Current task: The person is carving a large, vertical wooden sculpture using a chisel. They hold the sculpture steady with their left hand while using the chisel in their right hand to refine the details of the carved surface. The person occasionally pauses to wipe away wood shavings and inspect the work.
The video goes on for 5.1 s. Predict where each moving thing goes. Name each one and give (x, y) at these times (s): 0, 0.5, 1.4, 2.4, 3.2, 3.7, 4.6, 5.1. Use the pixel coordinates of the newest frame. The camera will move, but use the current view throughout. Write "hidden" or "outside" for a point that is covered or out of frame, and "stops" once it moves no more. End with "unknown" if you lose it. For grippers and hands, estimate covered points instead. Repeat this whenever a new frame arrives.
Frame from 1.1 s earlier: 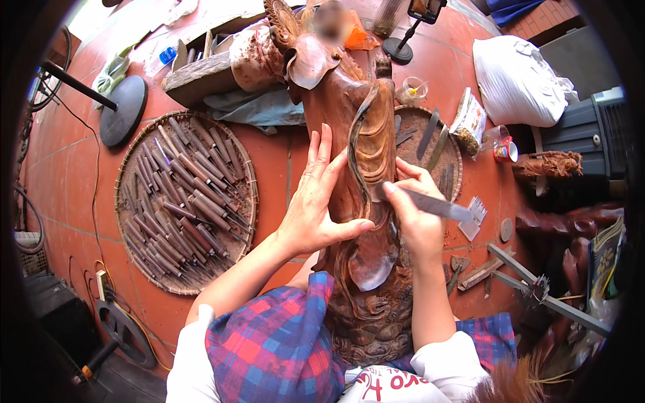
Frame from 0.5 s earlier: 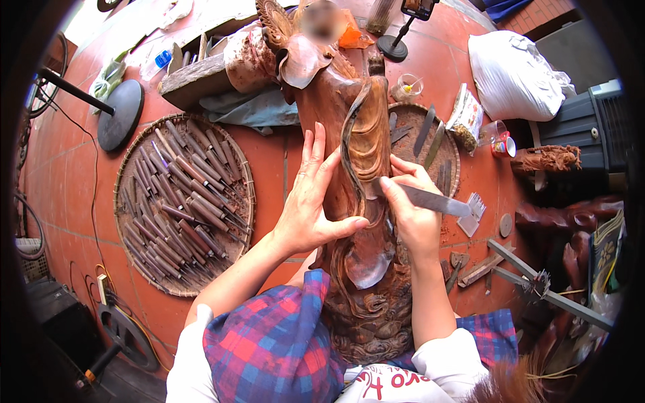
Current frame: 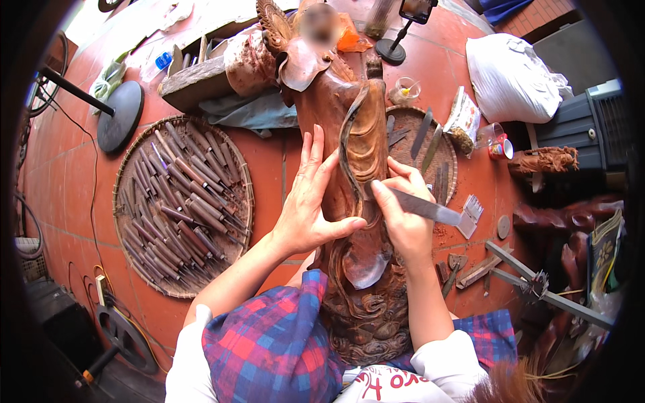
flat metal chisel blade: (415, 205) (430, 195) (427, 189) (427, 186) (419, 193) (425, 190) (426, 186) (420, 186)

